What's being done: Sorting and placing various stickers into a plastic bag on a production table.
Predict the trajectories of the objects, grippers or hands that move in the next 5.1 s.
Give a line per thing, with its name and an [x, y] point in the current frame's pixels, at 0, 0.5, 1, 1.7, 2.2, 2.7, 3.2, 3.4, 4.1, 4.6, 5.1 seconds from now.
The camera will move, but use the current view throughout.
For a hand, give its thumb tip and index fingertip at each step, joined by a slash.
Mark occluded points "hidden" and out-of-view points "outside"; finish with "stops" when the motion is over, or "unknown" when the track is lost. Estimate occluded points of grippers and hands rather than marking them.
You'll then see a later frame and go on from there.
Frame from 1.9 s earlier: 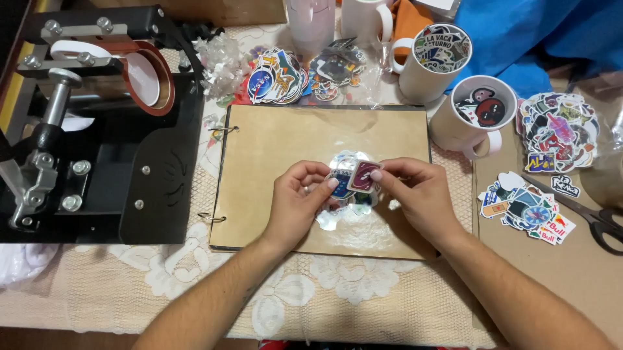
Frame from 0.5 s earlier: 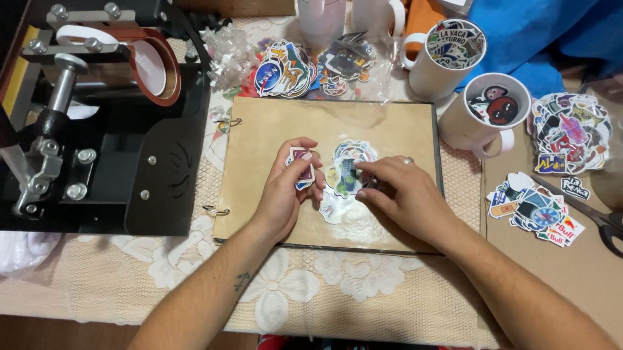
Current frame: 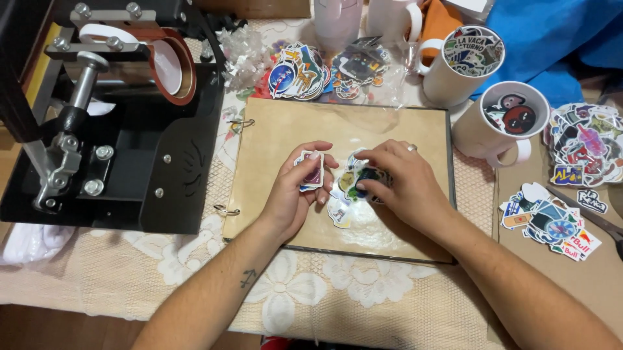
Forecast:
stack of assorted stickers: [311, 170] [312, 176] [303, 171] [312, 178] [305, 174] [311, 180] [330, 198] [332, 197] [327, 191] [328, 193] [339, 192]
green cellphone sticker: [364, 181] [361, 183] [397, 184] [382, 214] [398, 200] [401, 195] [376, 212] [371, 212] [364, 178] [358, 190] [351, 182]
round yellow sticker: [347, 181] [341, 174] [334, 168] [341, 173] [334, 168] [342, 185] [340, 173] hidden hidden hidden hidden
round black and white sticker: hidden hidden hidden [357, 185] [376, 158] [379, 159] [354, 175] [345, 180] [328, 195] stops
maroon card sticker: [311, 170] [314, 174] [305, 170] [313, 178] [306, 174] [312, 179] [322, 202] [326, 207] hidden hidden hidden
left hand: [316, 156]/[328, 147] [337, 170]/[335, 159] [329, 167]/[323, 153] [335, 171]/[332, 166] [329, 168]/[325, 160] [338, 182]/[336, 174] [332, 164]/[348, 169] [337, 169]/[350, 161] [333, 179]/[346, 168] [347, 184]/[347, 187] [350, 176]/[362, 182]
right hand: [362, 184]/[357, 157] [370, 173]/[375, 161] [398, 162]/[394, 159] [363, 189]/[358, 180] [381, 167]/[388, 160] [383, 165]/[388, 159] [361, 179]/[367, 168] [355, 184]/[357, 171] [374, 180]/[383, 140] [371, 188]/[382, 174] [355, 192]/[360, 170]

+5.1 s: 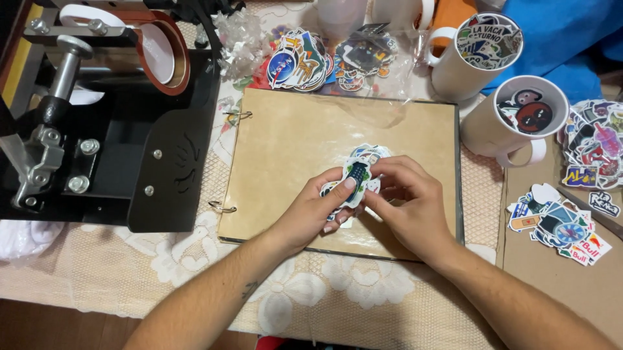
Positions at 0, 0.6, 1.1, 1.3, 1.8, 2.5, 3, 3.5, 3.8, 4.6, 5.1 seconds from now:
stack of assorted stickers: [343, 192] [323, 171] [307, 159] [300, 155] [315, 169] [313, 169] [310, 167] [312, 171] [311, 171] [310, 169] [327, 186]
green cellphone sticker: [355, 182] [329, 162] [308, 159] [301, 155] [313, 180] [311, 182] hidden hidden hidden hidden hidden
round black and white sticker: [330, 190] [307, 172] hidden hidden hidden hidden hidden hidden hidden hidden hidden
blue sticker with yellow letters: hidden hidden [346, 187] [346, 189] [323, 162] [320, 163] [317, 163] [316, 169] [315, 167] [314, 167] [325, 183]
brown and white cartoon sticker: hidden hidden hidden hidden [350, 206] [348, 207] [491, 219] [552, 217] stops
light blue footballer sticker: hidden hidden hidden hidden hidden hidden hidden hidden hidden [375, 196] [338, 185]
left hand: [354, 175]/[367, 181] [334, 161]/[337, 157] [316, 159]/[314, 122] [306, 151]/[309, 129] [307, 146]/[327, 137] [309, 150]/[329, 141] [313, 150]/[332, 146] [314, 148]/[335, 150] [310, 147]/[333, 147] [311, 146]/[332, 148] [323, 153]/[357, 174]
right hand: [359, 192]/[365, 169] [372, 179]/[367, 150] [352, 200]/[347, 176] [348, 186]/[351, 174] [329, 148]/[328, 145] [357, 216]/[356, 199] [505, 219]/[490, 210] [407, 228]/[401, 209] [362, 220]/[359, 195] [389, 198]/[387, 178] [355, 191]/[359, 175]

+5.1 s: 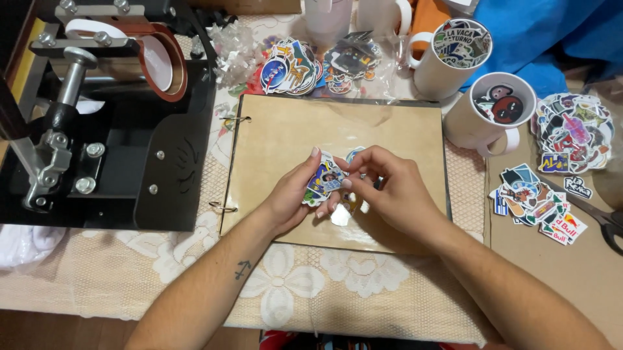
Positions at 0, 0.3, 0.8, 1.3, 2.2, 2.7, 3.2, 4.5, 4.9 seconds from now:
stack of assorted stickers: [321, 181] [319, 179] [323, 181] [292, 164] [330, 194] [316, 179] [320, 184] [325, 185] [323, 180]
blue sticker with yellow letters: [319, 179] [321, 178] [327, 180] [294, 162] [328, 192] hidden hidden hidden hidden
light blue footballer sticker: [332, 178] [371, 180] [545, 198] [537, 201] stops
yellow Homer Simpson sticker: [343, 207] [343, 207] [343, 207] [343, 207] [345, 191] [318, 175] [320, 172] [327, 176] [326, 179]
hand gesture sticker: hidden hidden hidden hidden [345, 235] [345, 247] [324, 190] [326, 205] hidden
bearded man sticker: [367, 168] [367, 168] [367, 168] [367, 168] [367, 168] [367, 168] [367, 168] [356, 186] [365, 186]
left hand: [317, 150]/[349, 169] [315, 153]/[346, 167] [325, 159]/[346, 169] [270, 138]/[309, 139] [322, 165]/[356, 178] [308, 153]/[339, 163] [311, 156]/[342, 166] [345, 181]/[351, 173] [350, 190]/[348, 175]
right hand: [348, 184]/[350, 169] [386, 181]/[387, 164] [560, 207]/[575, 206] [363, 238]/[359, 214] [356, 209]/[346, 207] [351, 269]/[341, 257] [356, 187]/[358, 152] [368, 204]/[366, 202] [383, 182]/[380, 181]

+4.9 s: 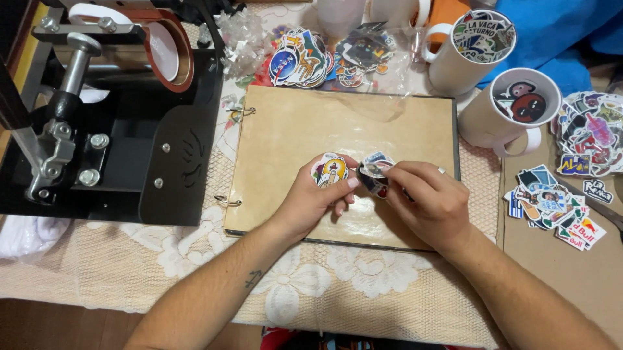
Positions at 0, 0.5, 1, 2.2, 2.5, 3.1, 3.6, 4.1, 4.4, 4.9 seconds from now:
stack of assorted stickers: [329, 172] [327, 174] [330, 182] [335, 201] [335, 199] [337, 193] [345, 194] [519, 100] [506, 97] hidden
yellow Homer Simpson sticker: [332, 171] [330, 173] hidden [329, 185] [333, 182] hidden hidden hidden hidden hidden
bearded man sticker: [372, 179] hidden hidden hidden [336, 200] [335, 191] hidden hidden hidden hidden
round pink sticker with white back: [376, 170] [375, 172] [370, 183] [345, 198] hidden hidden hidden hidden hidden hidden
left hand: [357, 183]/[355, 167] [356, 180]/[356, 168] [363, 188]/[358, 173] [328, 162]/[360, 175] [330, 165]/[357, 171] [323, 164]/[363, 176] [332, 170]/[366, 175] [326, 162]/[372, 164] [323, 160]/[356, 159] [367, 203]/[366, 173]
right hand: [391, 176]/[388, 175] [388, 176]/[383, 173] [387, 183]/[378, 180] [356, 216]/[358, 199] [337, 238]/[349, 217] [341, 233]/[336, 227] [339, 219]/[336, 210] [531, 112]/[531, 103] [518, 103]/[512, 90] [542, 87]/[520, 77]

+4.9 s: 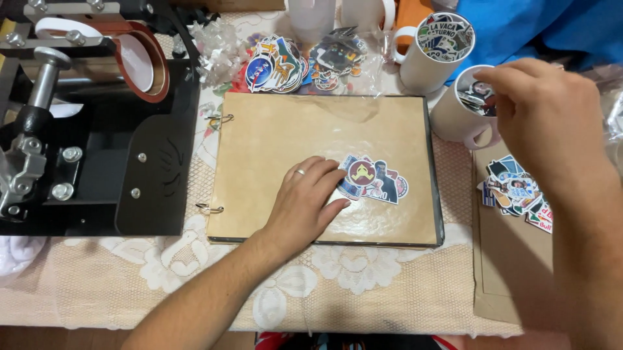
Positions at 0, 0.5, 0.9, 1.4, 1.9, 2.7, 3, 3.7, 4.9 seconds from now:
sticker bunch with maroon circle: [369, 178] [364, 178] [346, 179] [321, 161] [307, 150] [324, 168] [321, 168] [316, 165] [311, 159]
round dark badge sticker: [400, 186] [400, 186] [400, 186] [400, 186] [388, 210] [357, 190] [352, 189] hidden hidden
dark figure sticker: hidden hidden hidden [369, 192] [372, 190] [341, 174] [338, 172] stops
left hand: [347, 202]/[344, 173] [347, 200]/[346, 189] [338, 197]/[332, 154] [320, 172]/[312, 144] [304, 162]/[293, 135] [332, 178]/[335, 171] [325, 175]/[332, 172] [325, 170]/[327, 171] [318, 166]/[320, 168]
right hand: [499, 82]/[480, 74] [365, 198]/[371, 157] [355, 196]/[345, 178] [351, 174]/[354, 134] [388, 221]/[390, 202] [358, 193]/[359, 167] [356, 190]/[354, 164] [356, 186]/[341, 182] [388, 144]/[389, 131]

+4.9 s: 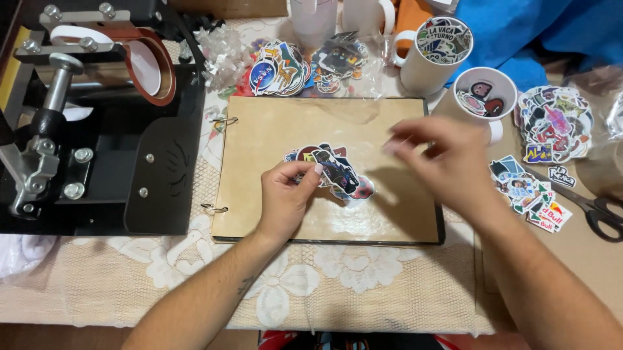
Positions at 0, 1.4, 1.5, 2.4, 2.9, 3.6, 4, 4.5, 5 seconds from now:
sticker bunch with maroon circle: [313, 160] [305, 155] [305, 154] [313, 158] [317, 161] [301, 148] [309, 152] [332, 175] [350, 190]
dark figure sticker: [336, 171] [471, 104] [471, 104] [471, 104] hidden hidden hidden hidden hidden
peach sticker: [362, 188] [353, 190] [352, 191] [412, 134] [452, 95] hidden hidden hidden hidden
small white-backed stickers: hidden hidden hidden [347, 196] [347, 196] [342, 221] [338, 237] [360, 192] [369, 192]
left hand: [320, 167]/[323, 170] [306, 167]/[282, 135] [302, 165]/[266, 127] [322, 166]/[324, 161] [316, 163]/[321, 159] [304, 161]/[307, 146] [312, 159]/[318, 150] [342, 188]/[345, 185] [358, 206]/[350, 200]
right hand: [389, 145]/[390, 133] [366, 201]/[366, 181] [364, 200]/[363, 181] [359, 192]/[356, 186] [464, 94]/[473, 85] [327, 248]/[332, 189] [356, 264]/[347, 246] [370, 190]/[366, 170] [376, 186]/[361, 178]

